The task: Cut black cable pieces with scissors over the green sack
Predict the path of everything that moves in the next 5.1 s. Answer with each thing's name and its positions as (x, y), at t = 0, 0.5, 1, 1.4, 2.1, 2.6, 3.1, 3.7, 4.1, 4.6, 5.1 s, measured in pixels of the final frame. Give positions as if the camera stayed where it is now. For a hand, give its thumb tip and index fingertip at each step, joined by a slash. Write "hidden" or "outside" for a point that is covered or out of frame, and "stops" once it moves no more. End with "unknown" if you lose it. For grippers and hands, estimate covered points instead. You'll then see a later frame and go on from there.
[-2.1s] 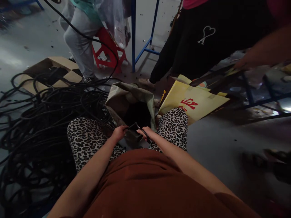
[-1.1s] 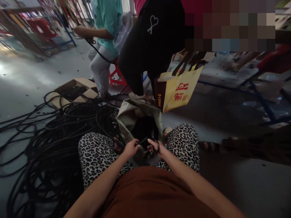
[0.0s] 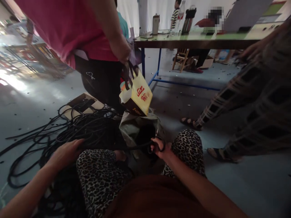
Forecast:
black-handled scissors: (156, 142) (150, 137) (155, 140) (159, 152) (154, 156) stops
long black cable: (127, 148) (123, 145) (145, 142) (141, 141) (143, 146) (144, 147) (145, 147) (143, 147) (144, 149) (143, 149) (142, 147)
left hand: (80, 150)/(84, 142) (77, 153)/(77, 142) (142, 145)/(144, 141) (140, 144)/(141, 141) (142, 150)/(144, 146) (143, 150)/(145, 147) (144, 150)/(146, 147) (142, 150)/(144, 148) (143, 152)/(145, 149) (142, 151)/(144, 149) (142, 149)/(144, 147)
right hand: (153, 139)/(153, 140) (145, 135)/(145, 135) (149, 139)/(150, 140) (153, 152)/(156, 154) (150, 157)/(152, 156) (151, 156)/(153, 154) (150, 154)/(153, 155) (150, 152)/(153, 156) (152, 155)/(154, 158) (152, 154)/(155, 156) (150, 153)/(152, 156)

